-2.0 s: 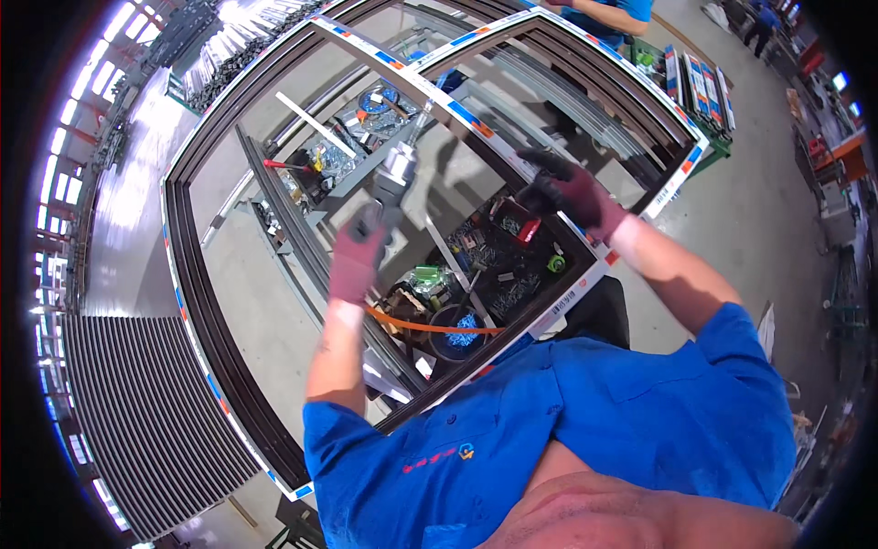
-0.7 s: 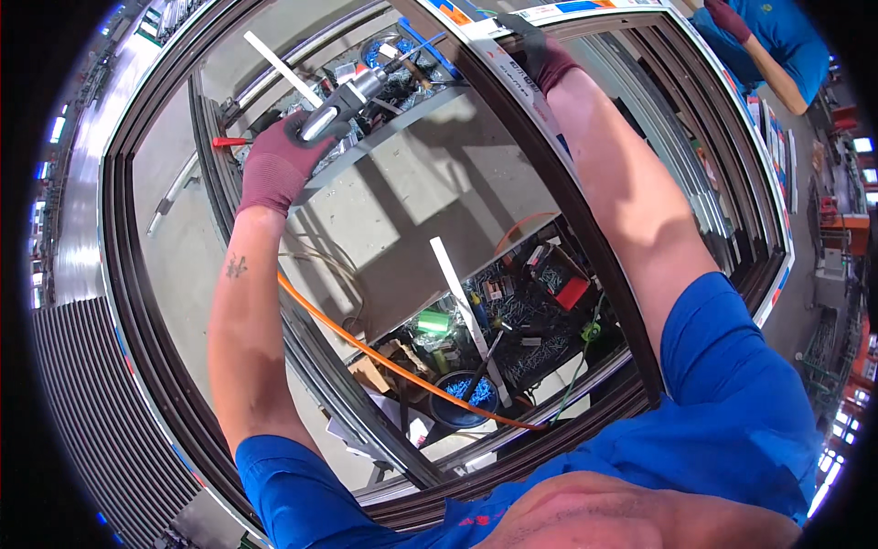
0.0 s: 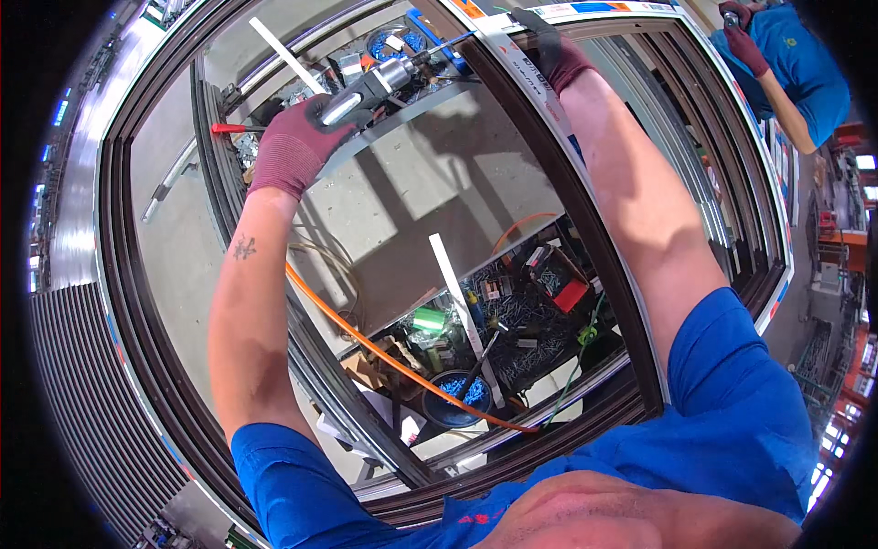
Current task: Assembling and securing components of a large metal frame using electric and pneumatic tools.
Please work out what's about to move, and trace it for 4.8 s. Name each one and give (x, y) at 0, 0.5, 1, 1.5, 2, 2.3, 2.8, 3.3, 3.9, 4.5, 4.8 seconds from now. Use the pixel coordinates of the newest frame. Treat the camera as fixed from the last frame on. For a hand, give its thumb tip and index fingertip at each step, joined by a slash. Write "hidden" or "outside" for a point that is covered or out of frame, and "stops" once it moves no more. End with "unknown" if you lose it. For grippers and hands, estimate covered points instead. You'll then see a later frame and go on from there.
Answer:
silver and black pneumatic screwdriver with orange hose: (369, 89) (366, 80) (370, 69) (379, 63) (376, 59) (388, 55) (368, 79) (384, 88) (384, 99) (359, 126) (382, 119)
left hand: (352, 123)/(329, 99) (345, 114)/(323, 90) (338, 98)/(324, 76) (353, 90)/(334, 69) (345, 82)/(331, 61) (355, 80)/(340, 58) (345, 97)/(330, 89) (360, 126)/(350, 119) (359, 135)/(361, 155) (337, 156)/(336, 156) (361, 147)/(350, 142)
right hand: (511, 9)/(490, 22) (510, 8)/(488, 22) (520, 6)/(494, 20) (529, 7)/(498, 19) (534, 3)/(500, 12) (536, 3)/(501, 9) (559, 9)/(526, 11) (479, 9)/outside (444, 27)/(423, 18) (551, 4)/(539, 14) (526, 19)/(514, 28)

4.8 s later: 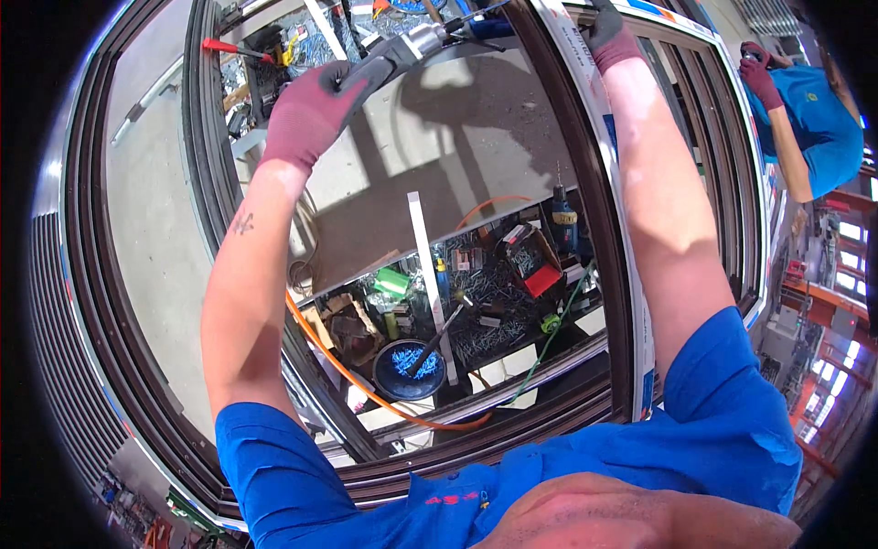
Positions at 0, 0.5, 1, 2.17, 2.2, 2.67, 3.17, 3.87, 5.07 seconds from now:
silver and black pneumatic screwdriver with orange hose: (394, 55) (402, 46) (407, 46) (417, 26) (419, 27) (343, 108) (420, 256) (341, 160) (443, 252)
dark-handled hammer: (440, 334) (440, 334) (440, 334) (440, 334) (440, 334) (440, 334) (440, 334) (440, 334) (461, 337)
left hand: (363, 79)/(351, 73) (376, 64)/(353, 55) (373, 65)/(355, 47) (408, 28)/(380, 29) (403, 30)/(379, 29) (337, 146)/(321, 137) (405, 274)/(396, 248) (359, 158)/(366, 169) (453, 370)/(441, 368)
right hand: outside/(552, 3) (567, 7)/(554, 13) (580, 1)/(570, 6) outside/(608, 4) outside/(609, 3) outside outside (548, 288)/(542, 296) (627, 342)/(622, 320)

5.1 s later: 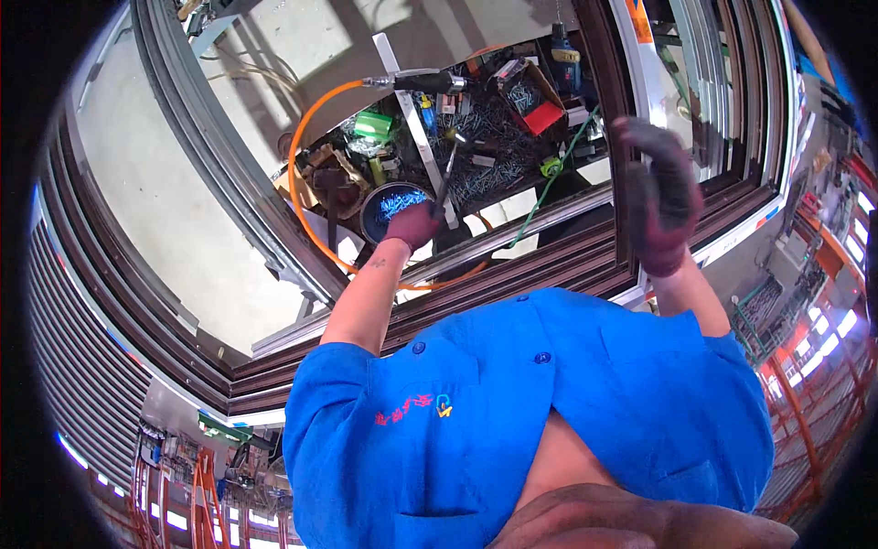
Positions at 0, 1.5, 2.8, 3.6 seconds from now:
dark-handled hammer: (449, 173) hidden hidden (456, 262)
left hand: (444, 212)/(432, 213) (503, 201)/(492, 167) (490, 189)/(476, 158) (451, 288)/(444, 253)
right hand: (634, 163)/(628, 132) outside unknown

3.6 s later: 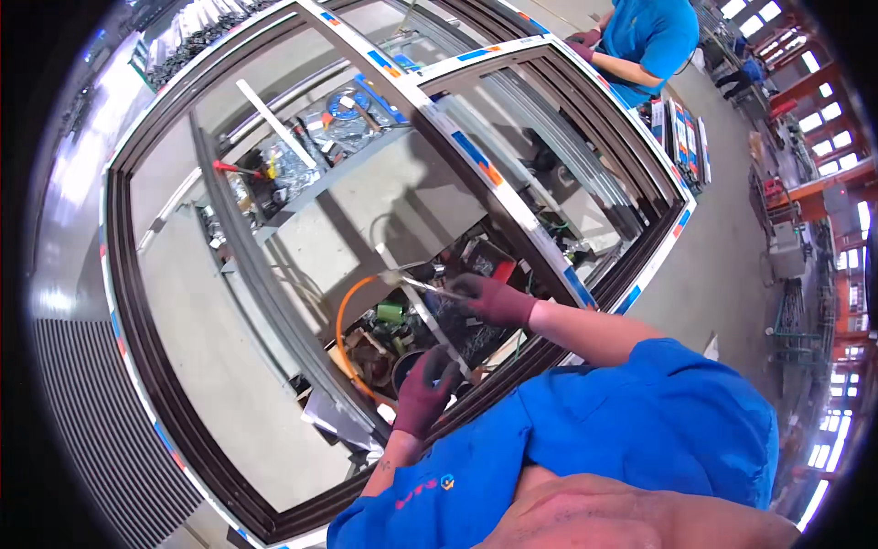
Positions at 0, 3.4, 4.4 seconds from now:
left hand: (454, 368)/(446, 351) (461, 399)/(444, 399) (446, 419)/(429, 416)
right hand: (455, 302)/(450, 288) (427, 240)/(423, 237) (471, 421)/(464, 393)

